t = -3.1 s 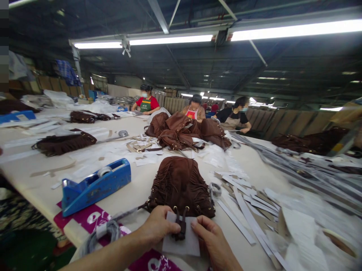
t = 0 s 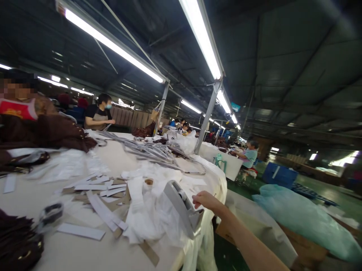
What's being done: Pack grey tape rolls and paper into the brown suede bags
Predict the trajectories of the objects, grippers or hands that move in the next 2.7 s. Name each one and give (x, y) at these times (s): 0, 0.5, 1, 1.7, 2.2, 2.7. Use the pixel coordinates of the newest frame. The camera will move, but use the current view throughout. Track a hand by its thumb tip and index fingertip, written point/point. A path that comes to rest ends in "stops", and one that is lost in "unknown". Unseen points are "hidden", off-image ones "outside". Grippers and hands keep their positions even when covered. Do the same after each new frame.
right hand: (189, 197)/(193, 205) (205, 213)/(211, 219) unknown

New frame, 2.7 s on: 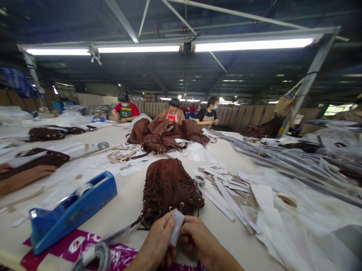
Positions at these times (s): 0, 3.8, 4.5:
brown suede fringed bag: (170, 187) (174, 178) (171, 178)
small white tissue paper sheet: (176, 227) (138, 214) (138, 214)
left hand: (179, 214)/(179, 215) (160, 190)/(162, 186) (168, 202)/(184, 189)

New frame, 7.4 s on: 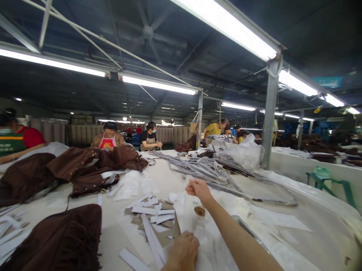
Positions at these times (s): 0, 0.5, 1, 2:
brown suede fringed bag: (63, 241) (63, 241) (63, 241) outside
long white tissue paper sleeve: (186, 212) outside outside hidden
left hand: (192, 259)/(201, 255) (170, 235)/(176, 228) outside unknown
right hand: (189, 178)/(187, 182) (165, 269)/outside outside unknown

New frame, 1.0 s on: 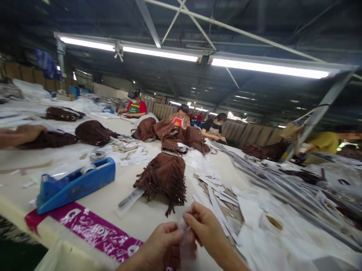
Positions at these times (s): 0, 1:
long white tissue paper sleeve: (186, 241) outside
left hand: (189, 229)/(190, 236) outside
right hand: (182, 215)/(187, 221) (173, 233)/(173, 238)

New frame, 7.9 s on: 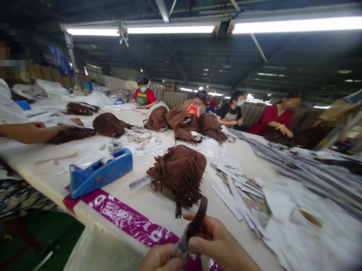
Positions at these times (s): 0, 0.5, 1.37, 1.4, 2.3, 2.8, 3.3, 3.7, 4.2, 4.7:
long white tissue paper sleeve: (180, 251) (186, 252) (210, 263) (210, 263) (206, 247) (205, 237) (202, 225) (200, 226) (194, 221) (196, 229)
right hand: (190, 242)/(185, 218) (193, 248)/(188, 223) (216, 250)/(214, 217) (216, 250)/(214, 217) (209, 231)/(208, 215) (205, 220)/(206, 203) (202, 208)/(203, 197) (194, 189)/(199, 186) (193, 194)/(198, 180) (198, 198)/(200, 183)

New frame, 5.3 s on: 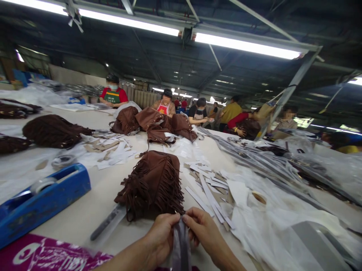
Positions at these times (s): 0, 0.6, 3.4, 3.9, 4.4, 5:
long white tissue paper sleeve: (180, 244) (182, 242) hidden (189, 193) (188, 197) (200, 222)
left hand: (181, 215)/(183, 223) (178, 231)/(186, 233) unknown
right hand: (182, 215)/(185, 224) (182, 207)/(185, 215) unknown

